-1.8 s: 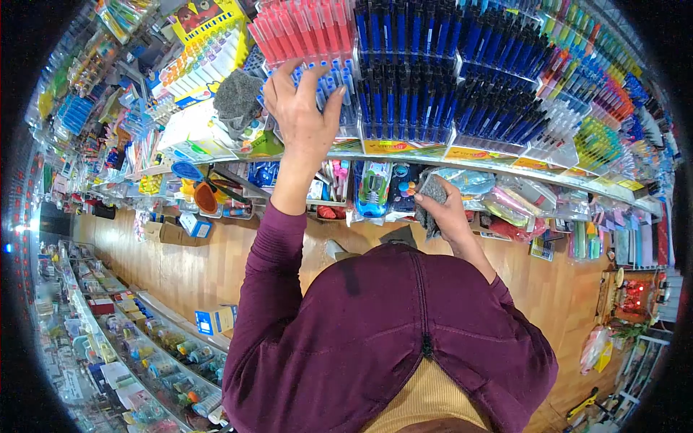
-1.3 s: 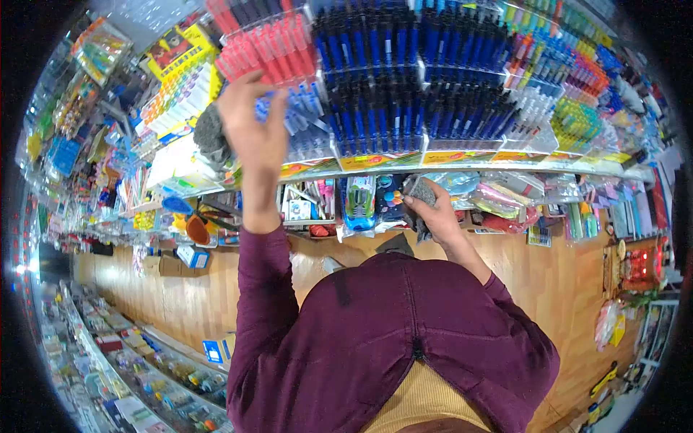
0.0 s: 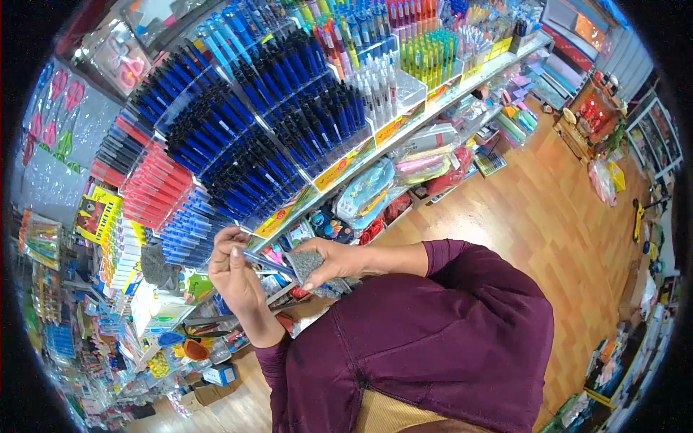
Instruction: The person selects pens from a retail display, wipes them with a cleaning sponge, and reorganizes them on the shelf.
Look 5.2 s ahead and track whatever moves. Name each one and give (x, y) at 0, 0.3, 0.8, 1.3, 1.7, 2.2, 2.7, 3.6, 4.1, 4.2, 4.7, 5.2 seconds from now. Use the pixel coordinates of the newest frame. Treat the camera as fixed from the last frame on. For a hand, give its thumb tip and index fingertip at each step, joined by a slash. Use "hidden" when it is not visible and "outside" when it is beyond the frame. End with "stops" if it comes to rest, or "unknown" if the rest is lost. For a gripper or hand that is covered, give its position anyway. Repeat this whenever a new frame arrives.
grey cleaning cloth: (310, 267) (306, 259) (334, 235) (337, 222) (348, 220) (353, 219) (351, 221) (354, 217) (342, 208) (322, 197) (295, 248) (321, 248)
blue pen with clear cap: (265, 262) (267, 255) (290, 253) (176, 273) (193, 238) hidden hidden hidden hidden hidden hidden hidden
blue pen with clear cap: hidden hidden hidden hidden hidden hidden hidden hidden (181, 233) (211, 237) (274, 251) (172, 250)
left hand: (240, 246)/(246, 250) (239, 243)/(242, 240) (250, 247)/(250, 237) (156, 278)/(146, 272) (188, 231)/(179, 226) (214, 222)/(202, 206) (203, 227)/(191, 202) (200, 206)/(193, 204) (139, 236)/(140, 237) (171, 237)/(173, 237) (269, 252)/(266, 255) (135, 257)/(141, 255)
right hand: (304, 288)/(287, 271) (304, 279)/(294, 256) (328, 254)/(309, 221) (321, 218)/(320, 208) (333, 209)/(332, 201) (339, 211)/(338, 200) (337, 213)/(336, 205) (340, 209)/(340, 200) (343, 178)/(328, 178) (334, 161)/(306, 163) (285, 270)/(278, 244) (316, 270)/(306, 255)

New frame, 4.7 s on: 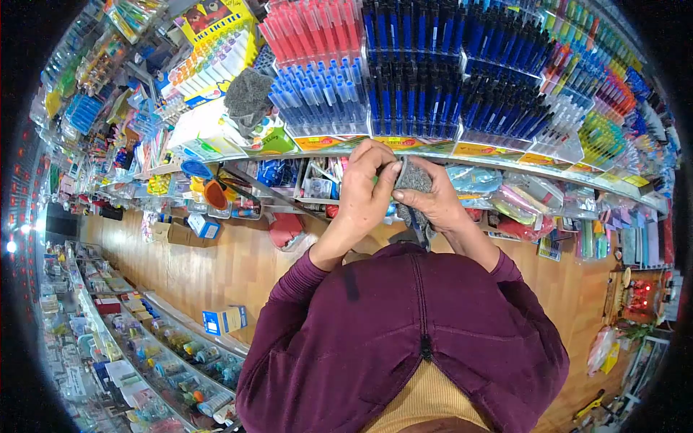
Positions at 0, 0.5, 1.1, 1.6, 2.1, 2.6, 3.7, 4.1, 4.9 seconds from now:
grey cleaning cloth: (413, 182) (429, 201) (454, 209) (450, 209) (450, 209) (448, 208) (452, 200) (457, 182) (400, 199)
blue pen with clear cap: (396, 170) (313, 86) (354, 77) (336, 77) hidden hidden hidden hidden hidden
blue pen with clear cap: hidden hidden hidden hidden hidden hidden (329, 87) (308, 64) (370, 177)
left hand: (396, 167)/(391, 167) (263, 61)/(271, 65) (347, 46)/(341, 46) (334, 48)/(325, 49) (360, 67)/(358, 62) (357, 73)/(351, 66) (331, 71)/(330, 61) (262, 56)/(264, 50) (355, 164)/(354, 159)
right hand: (393, 193)/(395, 165) (411, 215)/(410, 195) (443, 201)/(442, 190) (440, 200)/(438, 185) (439, 200)/(439, 185) (435, 200)/(436, 182) (439, 193)/(439, 180) (475, 155)/(457, 149) (383, 217)/(386, 194)

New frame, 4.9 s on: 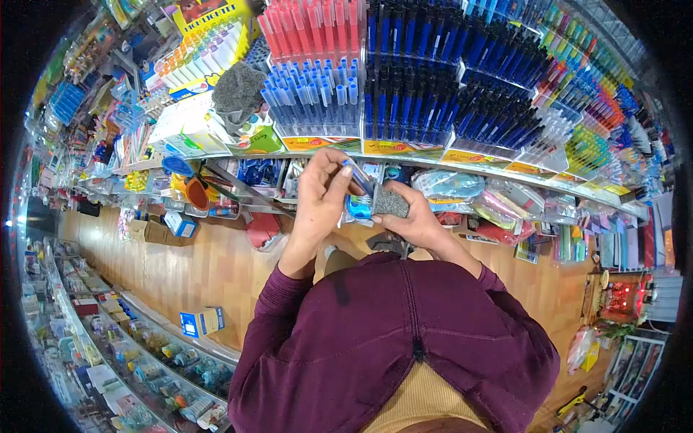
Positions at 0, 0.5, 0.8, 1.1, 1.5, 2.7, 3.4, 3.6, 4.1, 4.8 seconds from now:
grey cleaning cloth: (391, 205) (400, 203) (396, 198) (388, 213) (384, 221) (347, 219) (364, 223) (403, 207) (310, 139) (326, 137)
blue pen with clear cap: (363, 182) (349, 174) (255, 79) (328, 58) (335, 75) hidden hidden hidden hidden hidden
blue pen with clear cap: hidden hidden hidden hidden hidden hidden (332, 73) (272, 18) (321, 105) (325, 120)
left hand: (350, 168)/(349, 162) (327, 149)/(328, 147) (235, 67)/(229, 55) (335, 39)/(334, 27) (344, 61)/(344, 50) (310, 76)/(339, 62) (322, 68)/(326, 56) (238, 26)/(242, 22) (300, 164)/(288, 151) (297, 175)/(299, 171)
right hand: (374, 222)/(376, 198) (378, 216)/(388, 198) (378, 201)/(385, 189) (370, 212)/(379, 200) (368, 217)/(379, 206) (330, 221)/(341, 210) (366, 210)/(369, 201) (437, 190)/(415, 172) (285, 137)/(298, 127) (305, 123)/(314, 122)

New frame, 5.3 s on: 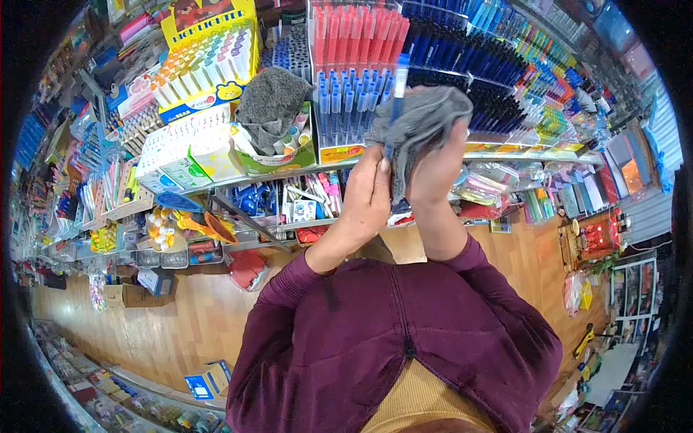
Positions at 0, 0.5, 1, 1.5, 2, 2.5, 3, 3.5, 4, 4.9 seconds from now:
grey cleaning cloth: (422, 128) (440, 130) (447, 148) (469, 177) (460, 167) (450, 159) (454, 166) (447, 171) (431, 176) (352, 305)
blue pen with clear cap: (396, 108) (435, 141) (380, 131) (380, 60) (385, 93) hidden hidden hidden hidden hidden
left hand: (383, 162)/(387, 158) (406, 182)/(401, 170) (336, 123)/(342, 125) (371, 45)/(367, 36) (383, 87)/(384, 77) (382, 87)/(382, 81) (384, 83)/(385, 77) (399, 66)/(408, 48) (416, 172)/(413, 159) (346, 301)/(342, 273)
right hand: (464, 117)/(431, 95) (432, 119)/(445, 103) (438, 142)/(445, 131) (476, 162)/(470, 161) (462, 154)/(459, 149) (462, 152)/(453, 142) (460, 161)/(457, 153) (459, 163)/(450, 156) (447, 163)/(422, 149) (355, 282)/(353, 276)

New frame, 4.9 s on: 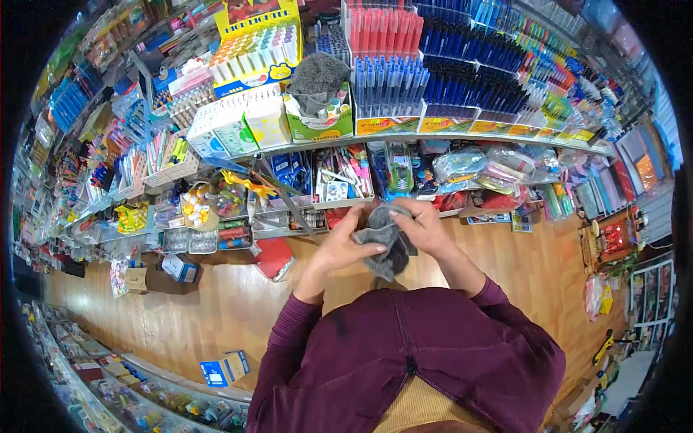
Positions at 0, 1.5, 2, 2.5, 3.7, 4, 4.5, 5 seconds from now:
grey cleaning cloth: (386, 240) (362, 304) (368, 279) (372, 258) (383, 261) (380, 250) (436, 174) (441, 142)
left hand: (380, 239)/(378, 211) (364, 284)/(368, 269) (353, 266)/(358, 269) (360, 260)/(352, 234) (370, 260)/(372, 252) (374, 248)/(383, 245) (430, 192)/(423, 157) (430, 147)/(430, 127)
right hand: (389, 213)/(387, 212) (389, 301)/(371, 267) (379, 283)/(373, 250) (380, 254)/(380, 230) (393, 264)/(395, 246) (379, 265)/(384, 242) (447, 166)/(437, 165) (438, 155)/(438, 124)

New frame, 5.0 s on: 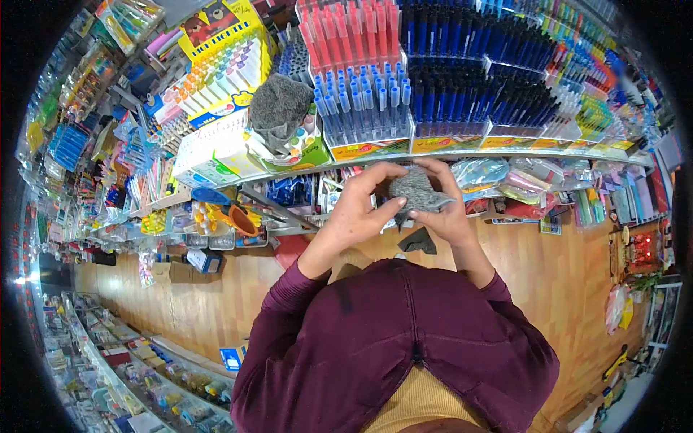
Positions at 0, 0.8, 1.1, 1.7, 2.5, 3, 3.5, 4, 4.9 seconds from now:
grey cleaning cloth: (417, 193) (435, 165) (458, 149) (450, 153) (402, 158) (487, 124) (485, 147) (472, 152) (474, 162)
blue pen with clear cap: hidden (318, 102) (314, 86) (310, 89) (364, 137) (266, 101) (306, 91) hidden hidden
left hand: (400, 200)/(402, 172) (312, 103)/(317, 94) (306, 80)/(307, 70) (300, 73)/(301, 67) (342, 137)/(340, 128) (232, 106)/(228, 97) (296, 74)/(298, 65) (317, 89)/(316, 81) (318, 86)/(315, 77)
right hand: (407, 213)/(418, 163) (433, 170)/(439, 146) (454, 154)/(461, 132) (444, 160)/(452, 138) (396, 146)/(396, 120) (457, 126)/(478, 98) (461, 150)/(477, 126) (450, 157)/(466, 133) (452, 167)/(467, 142)

